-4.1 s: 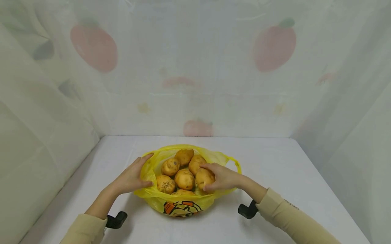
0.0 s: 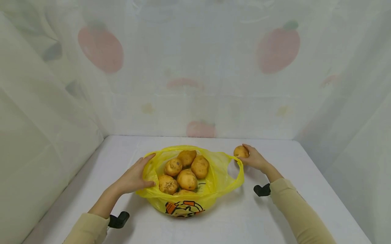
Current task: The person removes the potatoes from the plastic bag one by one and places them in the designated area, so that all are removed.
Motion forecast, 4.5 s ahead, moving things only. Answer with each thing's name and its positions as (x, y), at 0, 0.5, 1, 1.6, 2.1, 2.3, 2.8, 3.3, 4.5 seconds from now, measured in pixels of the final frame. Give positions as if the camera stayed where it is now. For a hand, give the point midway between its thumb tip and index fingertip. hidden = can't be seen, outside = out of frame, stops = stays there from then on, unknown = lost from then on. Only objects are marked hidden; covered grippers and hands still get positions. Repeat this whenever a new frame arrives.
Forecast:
right hand: (237, 152) (236, 153) (236, 152) (233, 153) (233, 152) (234, 152) (234, 153) (235, 147) (221, 147)

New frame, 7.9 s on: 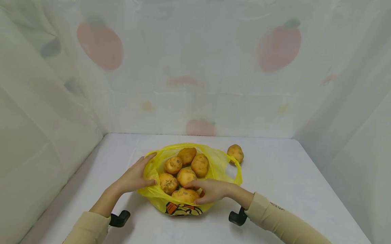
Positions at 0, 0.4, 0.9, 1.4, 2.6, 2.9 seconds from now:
large oblong yellow potato: (185, 196) (186, 197) (186, 197) (188, 197) (198, 186) (201, 181)
right hand: (185, 197) (183, 198) (181, 196) (183, 197) (192, 184) (195, 179)

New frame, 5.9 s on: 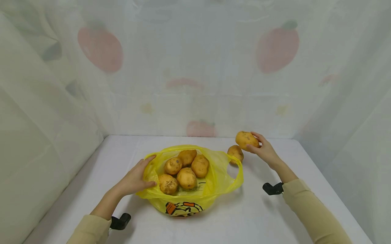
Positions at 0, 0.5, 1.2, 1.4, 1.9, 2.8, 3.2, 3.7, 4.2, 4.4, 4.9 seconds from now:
large oblong yellow potato: (247, 141) (251, 144) (253, 151) (252, 153) stops
right hand: (246, 139) (250, 142) (252, 149) (251, 150) (249, 151) (249, 152) (250, 152) (250, 152) (252, 147) (252, 146) (249, 142)

